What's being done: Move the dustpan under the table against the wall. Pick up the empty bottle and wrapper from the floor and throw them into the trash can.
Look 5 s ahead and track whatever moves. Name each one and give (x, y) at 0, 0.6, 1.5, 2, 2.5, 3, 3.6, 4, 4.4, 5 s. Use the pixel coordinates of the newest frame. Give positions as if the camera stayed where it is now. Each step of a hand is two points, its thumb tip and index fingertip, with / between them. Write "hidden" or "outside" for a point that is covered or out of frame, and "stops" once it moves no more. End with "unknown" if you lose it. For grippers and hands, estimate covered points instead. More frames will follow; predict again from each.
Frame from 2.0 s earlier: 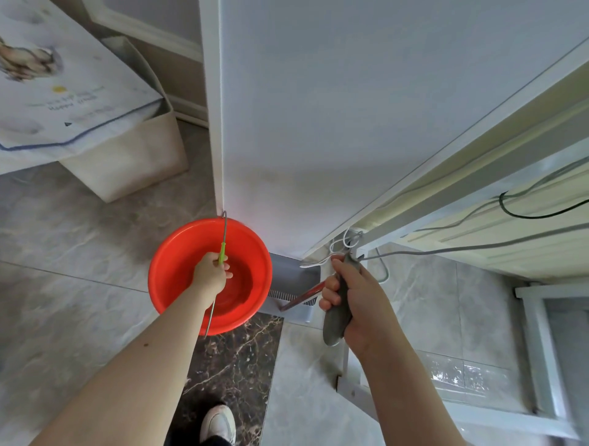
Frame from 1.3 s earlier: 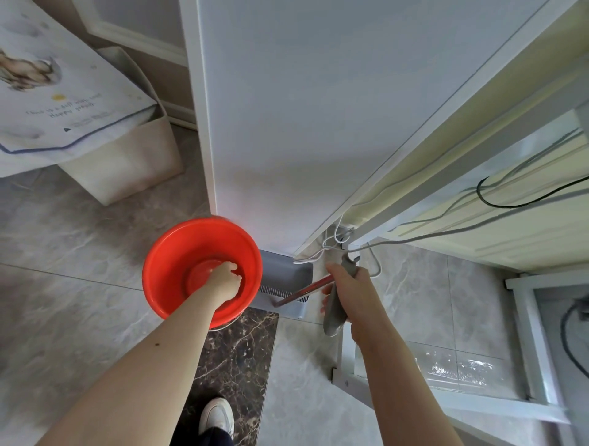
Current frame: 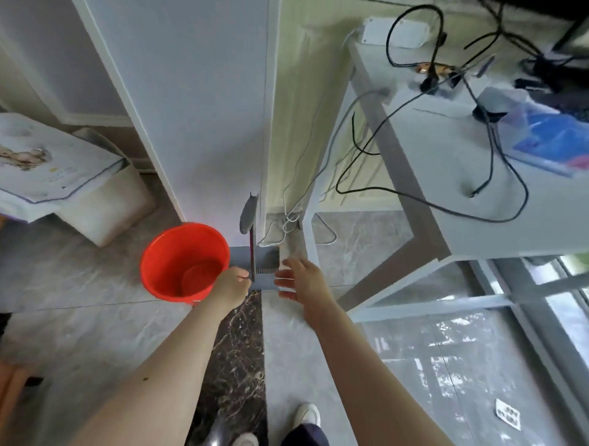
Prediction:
silver pill blister pack: (508, 414) (508, 414) (508, 414) (508, 414) (508, 414) (508, 414) (517, 437) outside outside outside
left hand: (241, 284)/(248, 292) (387, 360)/(395, 365) outside outside outside/(586, 435) (512, 419)/(510, 406) (521, 439)/(524, 435) outside outside outside
right hand: (287, 261)/(279, 263) (500, 405)/(488, 391) outside outside outside (529, 439)/(521, 432) outside/(522, 440) outside outside outside

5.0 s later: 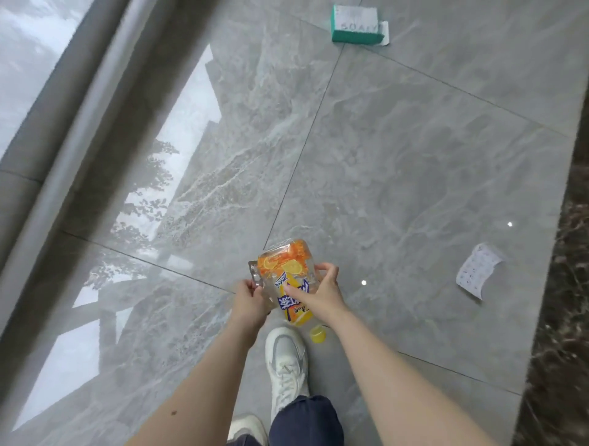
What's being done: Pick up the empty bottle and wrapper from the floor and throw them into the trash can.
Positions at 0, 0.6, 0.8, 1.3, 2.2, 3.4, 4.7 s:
silver pill blister pack: (257, 278) (465, 315) outside outside outside hidden hidden
empty plastic bottle with orange label: (291, 283) (495, 373) outside outside outside outside hidden
left hand: (259, 285)/(261, 288) (469, 327)/(483, 345) outside outside outside outside outside
right hand: (283, 288)/(314, 268) (513, 368)/(519, 367) outside outside outside outside outside

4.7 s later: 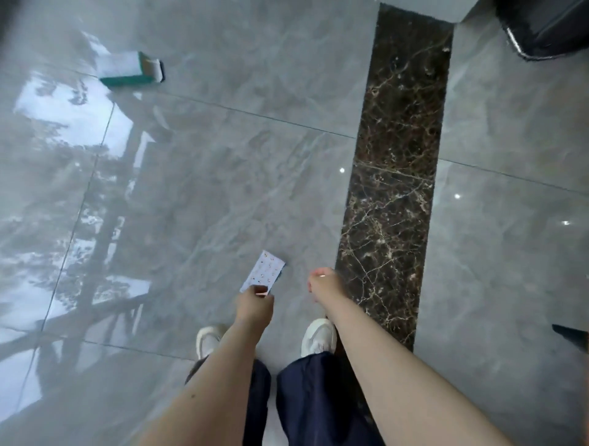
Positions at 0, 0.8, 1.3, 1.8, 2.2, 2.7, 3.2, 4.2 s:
white patterned sticker sheet: (263, 273) (258, 278) (230, 257) (110, 174) (63, 58) (62, 9) (97, 37) (102, 15)
green and white small carton: (127, 69) (127, 69) (127, 69) (127, 69) (127, 69) (127, 69) (127, 69) (111, 11)
left hand: (267, 298)/(266, 290) (251, 293)/(244, 296) (209, 271)/(210, 269) (79, 184)/(83, 182) (20, 59)/(34, 67) (28, 4)/(30, 17) (79, 37)/(73, 41) (87, 9)/(78, 18)
right hand: (311, 278)/(305, 273) (271, 264)/(274, 255) (251, 240)/(252, 240) (136, 155)/(137, 158) (94, 42)/(94, 45) (87, 1)/(91, 6) (114, 31)/(119, 39) (117, 9)/(133, 9)

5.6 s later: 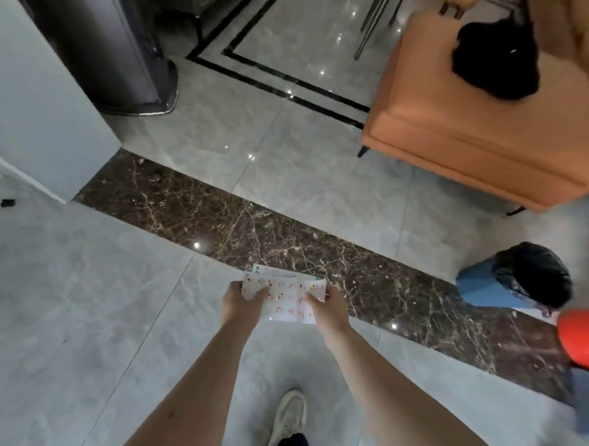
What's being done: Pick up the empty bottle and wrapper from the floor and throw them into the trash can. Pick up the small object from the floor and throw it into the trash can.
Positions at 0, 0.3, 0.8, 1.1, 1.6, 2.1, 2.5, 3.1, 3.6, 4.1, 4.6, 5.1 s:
white patterned sticker sheet: (284, 299) (367, 281) (438, 272) (471, 264) (518, 291) (527, 283) (510, 266) (510, 266) hidden hidden hidden hidden
green and white small carton: (286, 273) (376, 256) (455, 252) (486, 247) (528, 282) (524, 307) (519, 282) (519, 282) hidden hidden hidden hidden
left hand: (265, 288)/(249, 287) (378, 261)/(350, 254) (469, 239)/(451, 229) (508, 226)/(492, 216) (556, 251)/(539, 250) (564, 259)/(546, 259) (553, 246)/(541, 249) (459, 202)/(451, 207) (307, 184)/(312, 186) (166, 158)/(175, 161) outside outside
right hand: (307, 297)/(308, 296) (413, 278)/(412, 277) (496, 268)/(494, 270) (529, 258)/(525, 262) (588, 287)/(581, 290) (581, 279)/(572, 285) (565, 263)/(553, 266) (481, 207)/(472, 210) (334, 177)/(330, 181) (198, 128)/(195, 131) (15, 58)/(19, 76) outside

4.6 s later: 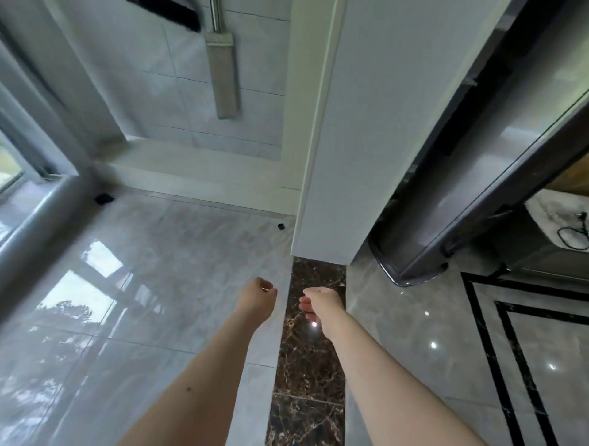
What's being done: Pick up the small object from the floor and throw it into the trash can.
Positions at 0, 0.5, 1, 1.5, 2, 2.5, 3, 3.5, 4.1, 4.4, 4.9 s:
small black pronged buckle: (281, 226) (281, 226) (281, 226) (281, 226) (281, 226) (281, 226) (280, 226) (278, 225) (259, 217) (247, 213) (211, 184)
left hand: (273, 287)/(271, 287) (209, 223)/(211, 225) (196, 142)/(198, 147) (204, 115)/(205, 120) (222, 136)/(223, 140) (254, 188)/(255, 190) (263, 213)/(263, 214) (264, 218)/(265, 219) (256, 216)/(257, 218) (243, 213)/(244, 213) (206, 185)/(208, 184)
right hand: (308, 291)/(301, 291) (243, 221)/(238, 224) (223, 139)/(219, 141) (233, 114)/(228, 115) (244, 135)/(241, 136) (268, 189)/(265, 188) (278, 221)/(277, 220) (280, 226)/(281, 223) (260, 214)/(260, 215) (248, 211)/(248, 212) (213, 181)/(213, 183)

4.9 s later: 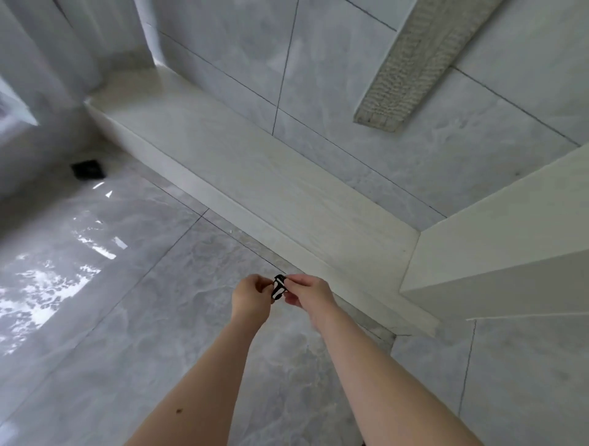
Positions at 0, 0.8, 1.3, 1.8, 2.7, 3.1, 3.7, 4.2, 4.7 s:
small black pronged buckle: (278, 288) outside outside (36, 106) (86, 151) outside hidden hidden hidden
black plastic buckle socket: (87, 170) (87, 170) (87, 170) (86, 168) (84, 163) outside outside hidden hidden
left hand: (267, 286)/(272, 286) outside outside (32, 122)/(38, 120) (86, 169)/(78, 153) outside outside unknown
right hand: (286, 284)/(283, 280) outside/(11, 182) outside/(3, 86) (58, 114)/(60, 116) (96, 153)/(100, 158) (18, 82)/(27, 93) outside unknown

